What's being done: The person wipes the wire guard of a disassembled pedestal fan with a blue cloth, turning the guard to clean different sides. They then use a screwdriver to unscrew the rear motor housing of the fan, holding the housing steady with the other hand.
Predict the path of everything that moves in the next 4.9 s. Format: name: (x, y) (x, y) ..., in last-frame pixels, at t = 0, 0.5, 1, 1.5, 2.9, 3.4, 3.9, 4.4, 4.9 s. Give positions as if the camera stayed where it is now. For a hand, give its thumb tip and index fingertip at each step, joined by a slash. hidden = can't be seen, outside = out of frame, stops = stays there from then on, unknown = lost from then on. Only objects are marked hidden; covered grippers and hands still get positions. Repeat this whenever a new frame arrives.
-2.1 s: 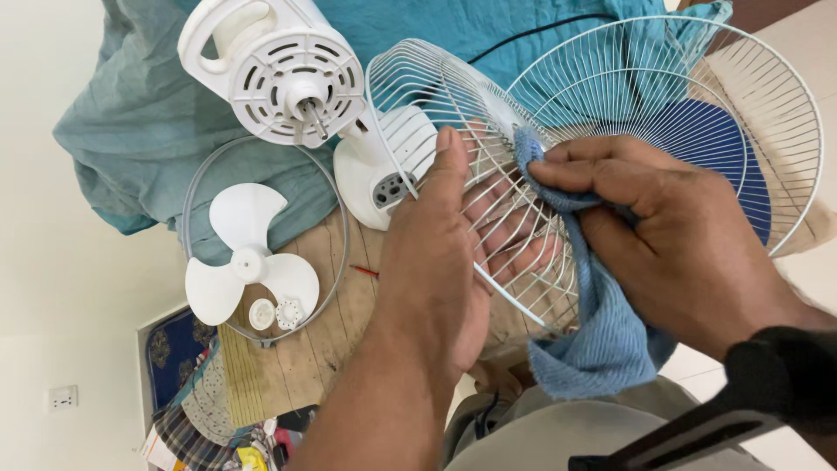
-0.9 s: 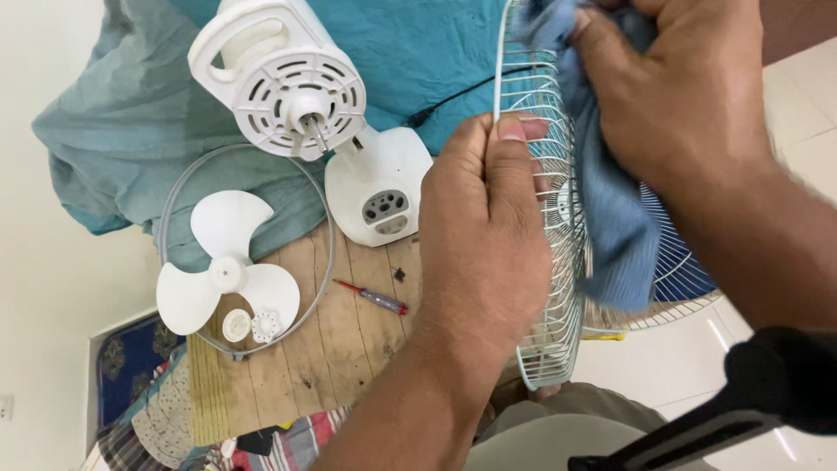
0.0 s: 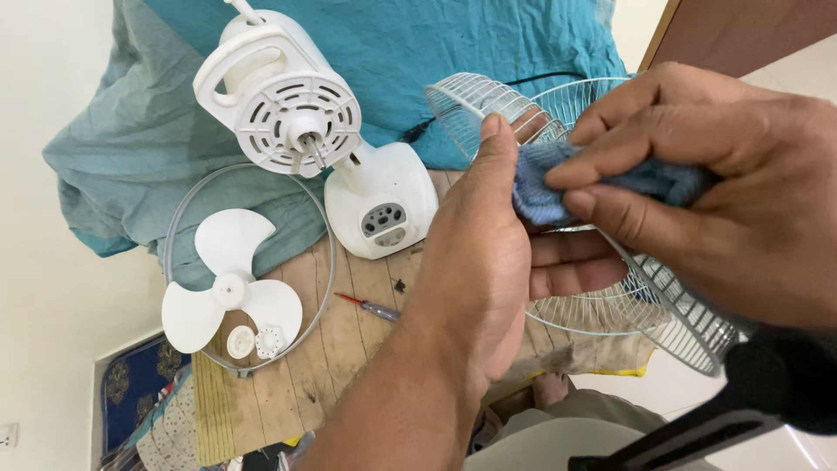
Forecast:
white wire fan guard: (582, 222) (583, 220) (571, 207) (609, 159) (677, 263) (674, 328) (665, 286) (682, 216) (681, 202)
blue cloth: (588, 181) (653, 225) (643, 252) (665, 190) (758, 423) outside (776, 120) (743, 120) (725, 120)
left hand: (484, 125)/(574, 153) (587, 140)/(566, 115) (577, 131)/(524, 75) (657, 138)/(613, 51) (709, 299)/(722, 156) (672, 354)/(673, 236) (754, 231)/(671, 139) (704, 166)/(636, 113) (718, 159)/(651, 75)
right hand: (585, 193)/(579, 174) (604, 122)/(593, 109) (606, 173)/(600, 156) (669, 122)/(673, 103) (733, 356)/(739, 364) (830, 247)/outside (758, 189)/(754, 145) (732, 127)/(733, 100) (772, 47)/outside

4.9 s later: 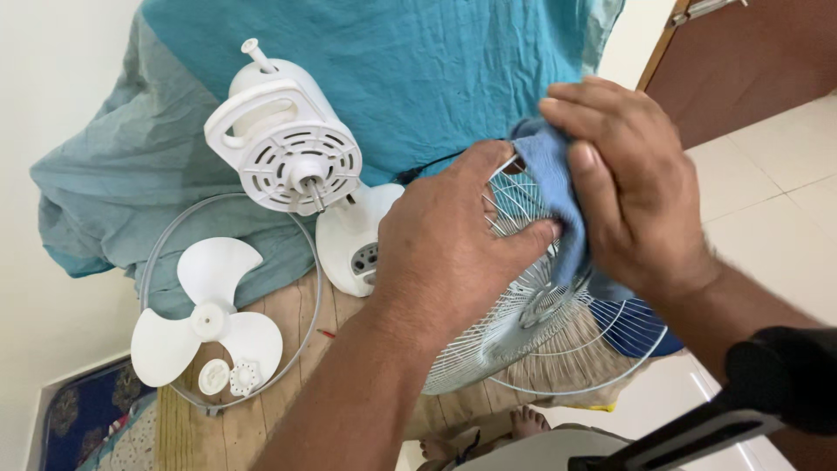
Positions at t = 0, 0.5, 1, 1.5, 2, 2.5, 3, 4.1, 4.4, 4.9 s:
white wire fan guard: (534, 275) (550, 257) (522, 260) (516, 237) (498, 226) (482, 243) (476, 263) (495, 308) (501, 240) (488, 234)
blue cloth: (562, 203) (648, 141) (545, 160) (568, 206) (542, 238) (535, 254) (538, 291) (542, 243) (533, 271) (531, 249)
left hand: (558, 238)/(508, 156) (544, 227)/(497, 145) (535, 194)/(503, 110) (535, 190)/(480, 110) (513, 188)/(456, 113) (502, 212)/(447, 134) (483, 248)/(425, 161) (537, 279)/(483, 169) (511, 251)/(453, 141) (514, 255)/(457, 148)
right hand: (595, 142)/(576, 97) (678, 91)/(683, 55) (543, 153)/(528, 100) (568, 147)/(561, 117) (540, 184)/(554, 170) (543, 182)/(553, 169) (550, 212)/(560, 202) (533, 182)/(540, 158) (546, 233)/(548, 219) (534, 179)/(542, 171)

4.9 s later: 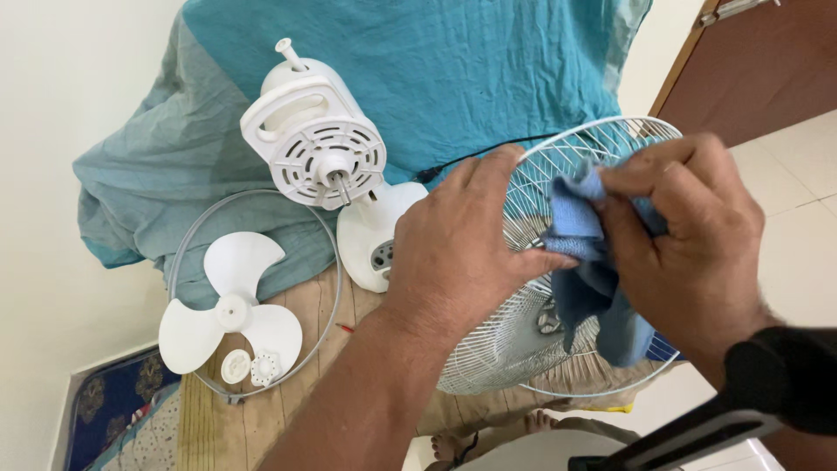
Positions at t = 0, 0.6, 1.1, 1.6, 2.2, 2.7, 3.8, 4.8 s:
white wire fan guard: (539, 249) (537, 241) (541, 236) (527, 244) (525, 257) (539, 254) (533, 308) (529, 300)
blue cloth: (591, 268) (614, 275) (596, 230) (586, 225) (591, 232) (625, 265) (613, 271) (600, 339)
left hand: (569, 273)/(507, 153) (568, 252)/(508, 136) (577, 263)/(510, 137) (587, 290)/(511, 139) (582, 307)/(505, 157) (570, 301)/(484, 162) (585, 247)/(519, 161) (554, 262)/(487, 176)
right hand: (596, 189)/(608, 180) (605, 189)/(613, 169) (585, 181)/(590, 156) (610, 142)/(604, 127) (574, 149)/(590, 118) (632, 193)/(652, 177) (572, 187)/(593, 146) (585, 266)/(590, 227)

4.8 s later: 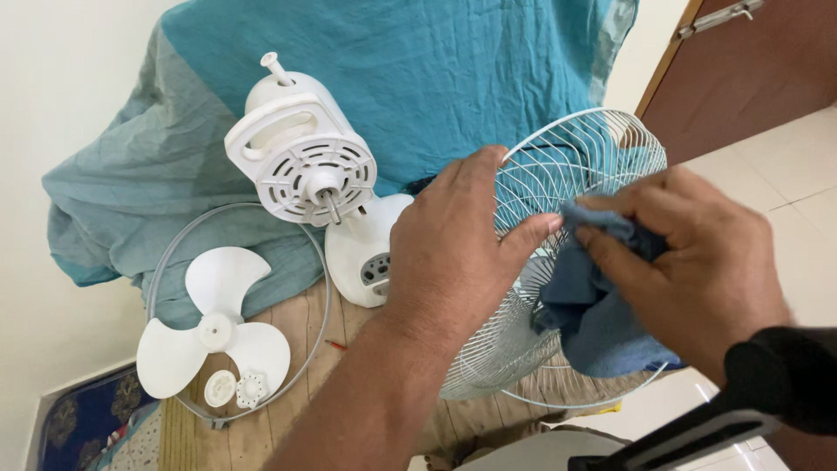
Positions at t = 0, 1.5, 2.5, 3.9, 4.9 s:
white wire fan guard: (534, 262) (564, 260) (574, 253) (583, 253) (571, 228)
blue cloth: (599, 294) (637, 264) (748, 179) (665, 211) (634, 274)
left hand: (556, 226)/(494, 149) (597, 258)/(540, 178) (569, 237)/(512, 161) (609, 214)/(561, 158) (575, 203)/(523, 152)
right hand: (584, 229)/(587, 194) (633, 182)/(638, 155) (710, 113)/(710, 85) (638, 135)/(649, 100) (624, 209)/(629, 184)

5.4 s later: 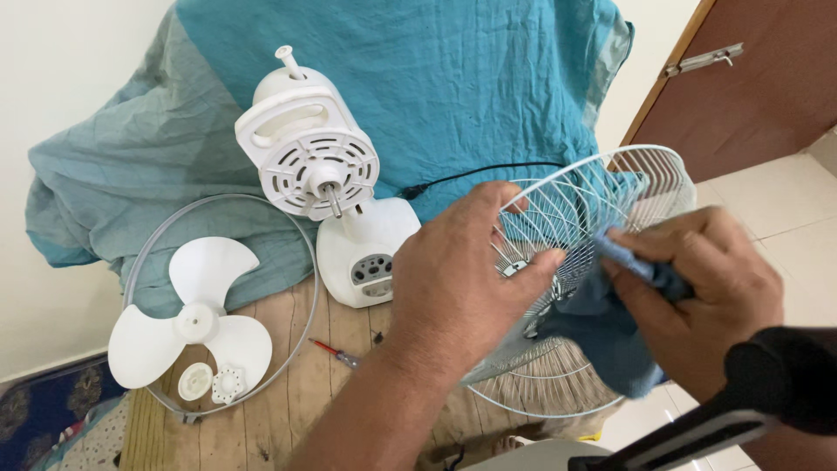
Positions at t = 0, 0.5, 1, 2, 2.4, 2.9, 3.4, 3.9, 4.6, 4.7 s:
white wire fan guard: (565, 255) (570, 260) (551, 256) (551, 262) (546, 247) (545, 268) (559, 277) (545, 289) (554, 261) (552, 282)
blue cloth: (615, 307) (696, 280) (617, 258) (601, 303) (595, 292) (610, 273) (670, 269) (619, 252) (632, 294) (625, 251)
left hand: (563, 263)/(519, 207) (565, 267)/(500, 228) (577, 256)/(547, 189) (567, 252)/(519, 207) (572, 264)/(521, 210) (571, 283)/(520, 224) (569, 298)/(510, 252) (570, 270)/(529, 185) (562, 262)/(518, 192) (572, 271)/(528, 193)
right hand: (613, 258)/(627, 230) (669, 182)/(666, 144) (589, 180)/(600, 141) (603, 237)/(608, 208) (598, 243)/(608, 220) (627, 212)/(640, 197) (696, 174)/(692, 154) (592, 164)/(596, 134) (616, 236)/(625, 206) (609, 200)/(623, 171)

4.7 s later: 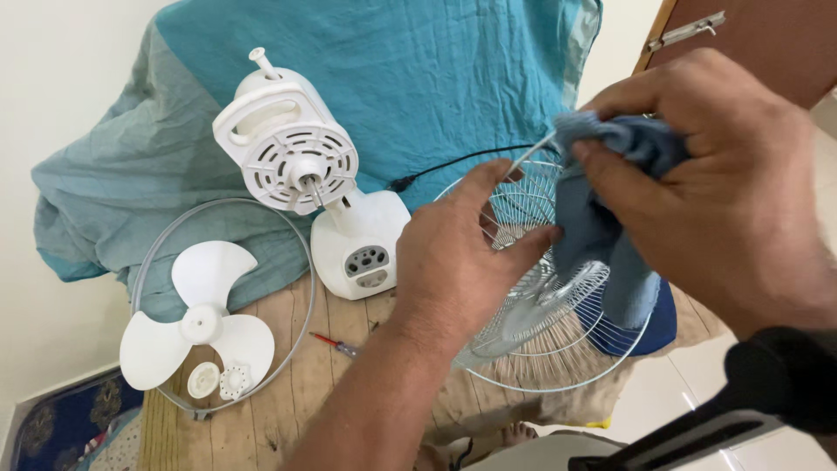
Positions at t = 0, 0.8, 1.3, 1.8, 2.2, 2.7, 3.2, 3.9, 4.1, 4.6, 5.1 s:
white wire fan guard: (539, 255) (538, 233) (543, 230) (551, 241) (556, 220) (541, 227) (541, 209) (528, 204) (530, 202) (525, 203) (534, 197)
blue cloth: (605, 216) (575, 264) (593, 259) (615, 231) (603, 249) (633, 223) (625, 212) (593, 230) (604, 231) (592, 243) (576, 258)
left hand: (557, 242)/(509, 170) (547, 247)/(508, 179) (549, 254)/(509, 187) (566, 264)/(524, 187) (555, 248)/(515, 179) (538, 245)/(503, 168) (587, 206)/(532, 159) (565, 192)/(515, 139) (570, 213)/(512, 125) (561, 222)/(504, 138) (546, 220)/(492, 140)
right hand: (586, 166)/(597, 136) (571, 211)/(579, 185) (591, 218)/(596, 191) (621, 170)/(628, 149) (616, 222)/(629, 202) (658, 100)/(663, 95) (617, 106)/(618, 97) (565, 149)/(581, 102) (568, 163)/(578, 104) (561, 156)/(561, 119) (570, 177)/(576, 151)

